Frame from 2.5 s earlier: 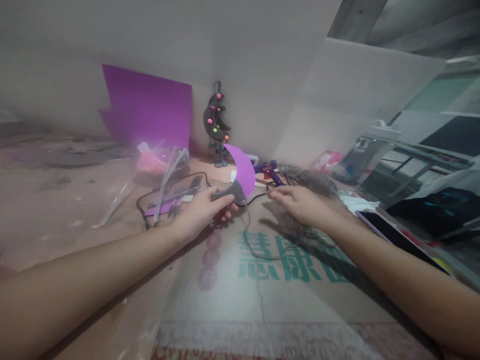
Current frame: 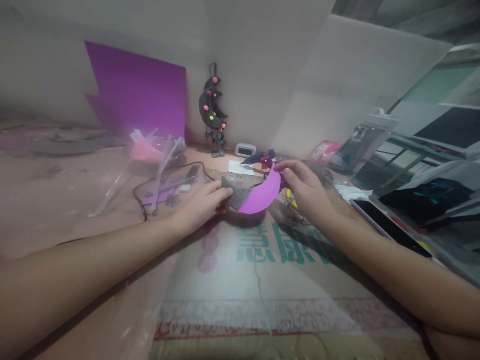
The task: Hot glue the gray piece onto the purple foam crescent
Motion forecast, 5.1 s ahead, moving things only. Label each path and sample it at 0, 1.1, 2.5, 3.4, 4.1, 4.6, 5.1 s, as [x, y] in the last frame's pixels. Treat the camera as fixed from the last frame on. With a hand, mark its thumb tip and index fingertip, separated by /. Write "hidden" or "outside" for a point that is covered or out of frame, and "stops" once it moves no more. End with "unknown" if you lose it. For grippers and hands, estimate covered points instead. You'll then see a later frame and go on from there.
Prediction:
purple foam crescent partly wrapped in gray yarn: [255, 200] [261, 205] [262, 193] [261, 193] [261, 193] [253, 211] [247, 212]
gray yarn strand: [285, 198] hidden hidden hidden hidden [264, 199] [261, 200]
left hand: [233, 192]/[228, 199] [239, 198]/[233, 207] [241, 209]/[252, 192] [239, 210]/[251, 193] [235, 192]/[233, 172] unknown
right hand: [282, 171]/[276, 170] [263, 195]/[260, 190] [264, 190]/[264, 211] [263, 190]/[264, 210] [264, 190]/[266, 209] [265, 202]/[251, 201] [262, 201]/[259, 184]

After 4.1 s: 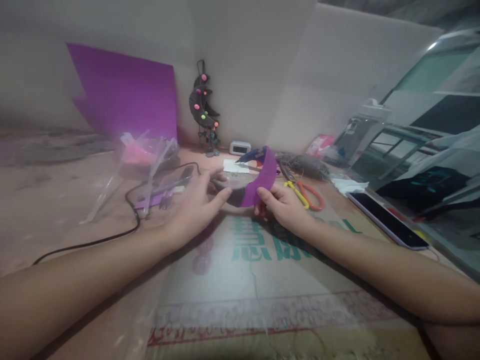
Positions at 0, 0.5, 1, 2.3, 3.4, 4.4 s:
purple foam crescent partly wrapped in gray yarn: [254, 191] [247, 209] [240, 210] [225, 212] [224, 209] [229, 214]
gray yarn strand: hidden [257, 196] [254, 198] [267, 201] [298, 175] [267, 244]
right hand: [256, 188]/[259, 206] [258, 200]/[244, 199] [255, 198]/[252, 182] [275, 198]/[266, 184] [351, 153]/[360, 165] [274, 210]/[267, 195]

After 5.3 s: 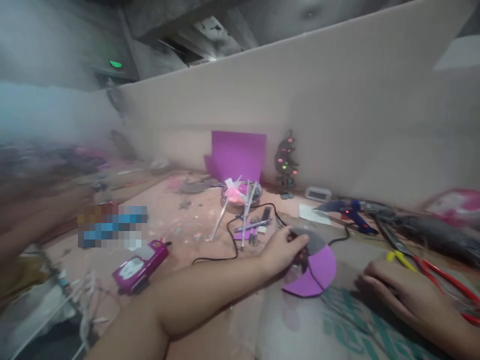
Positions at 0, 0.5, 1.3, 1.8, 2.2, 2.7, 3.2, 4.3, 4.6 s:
purple foam crescent partly wrapped in gray yarn: [321, 268] [325, 269] [319, 270] [324, 272] [324, 272] [324, 280] stops
blue hot glue gun: [346, 210] [346, 210] [343, 211] [387, 221] [394, 289] [378, 292] stops
left hand: [312, 238]/[306, 239] [313, 238]/[307, 240] [314, 239]/[307, 244] [315, 242]/[307, 246] [311, 242]/[306, 246] stops
right hand: [362, 284]/[369, 293] [382, 274]/[391, 280] [345, 219]/[346, 215] [372, 231]/[362, 228] [378, 293]/[380, 293] [362, 297]/[370, 298] [359, 297]/[372, 302] stops

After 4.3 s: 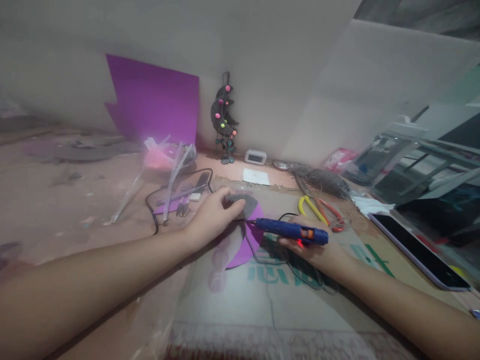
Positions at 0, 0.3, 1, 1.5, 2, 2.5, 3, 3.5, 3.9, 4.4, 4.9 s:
blue hot glue gun: [291, 231] [291, 231] [292, 231] [292, 232] [294, 230] [295, 226] [297, 222] [297, 218] [297, 217] [298, 213] [313, 185]
right hand: [278, 239]/[288, 239] [279, 237]/[288, 239] [279, 238]/[290, 239] [281, 238]/[290, 240] [279, 235]/[293, 238] [283, 232]/[294, 235] [284, 230]/[300, 234] [286, 226]/[300, 231] [286, 225]/[299, 229] [289, 219]/[299, 223] [304, 195]/[310, 185]

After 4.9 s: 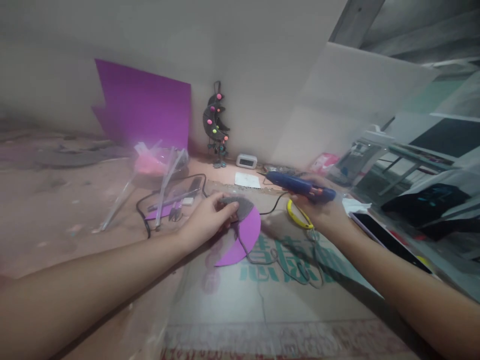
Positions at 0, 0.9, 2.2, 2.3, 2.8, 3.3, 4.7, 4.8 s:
purple foam crescent partly wrapped in gray yarn: [249, 227] [248, 225] [249, 240] [250, 243] [250, 242] [249, 245] [267, 227] [266, 227]
blue hot glue gun: [299, 187] [264, 173] stops
gray yarn strand: [276, 262] [276, 262] [274, 217] [274, 219] [275, 216] [267, 222] [317, 230] [317, 230]
left hand: [238, 205]/[234, 207] [238, 202]/[233, 205] [242, 211]/[237, 218] [244, 214]/[239, 221] [245, 211]/[237, 219] [245, 214]/[237, 221] [248, 217]/[244, 204] [250, 224]/[247, 200]
right hand: [290, 196]/[296, 187] [282, 183]/[285, 175] [273, 210]/[271, 216] [273, 210]/[270, 215] [275, 213]/[269, 194] [269, 223]/[268, 224] [270, 216]/[275, 230] [271, 214]/[275, 230]

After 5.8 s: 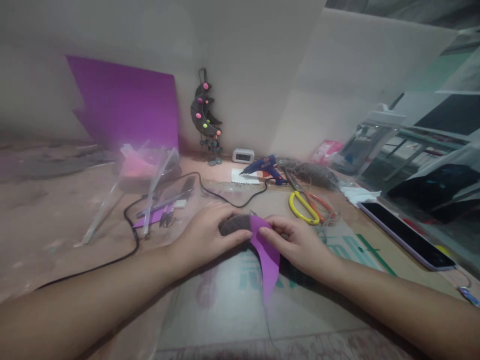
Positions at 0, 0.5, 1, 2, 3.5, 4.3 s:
left hand: [252, 233]/[247, 222] [249, 229]/[246, 217] [238, 227]/[250, 208] [245, 222]/[239, 222] [236, 205]/[235, 220] [245, 228]/[238, 237]
right hand: [260, 230]/[260, 241] [257, 234]/[262, 247] [257, 236]/[267, 250] [258, 236]/[265, 249] [260, 228]/[271, 242] [258, 230]/[257, 235]

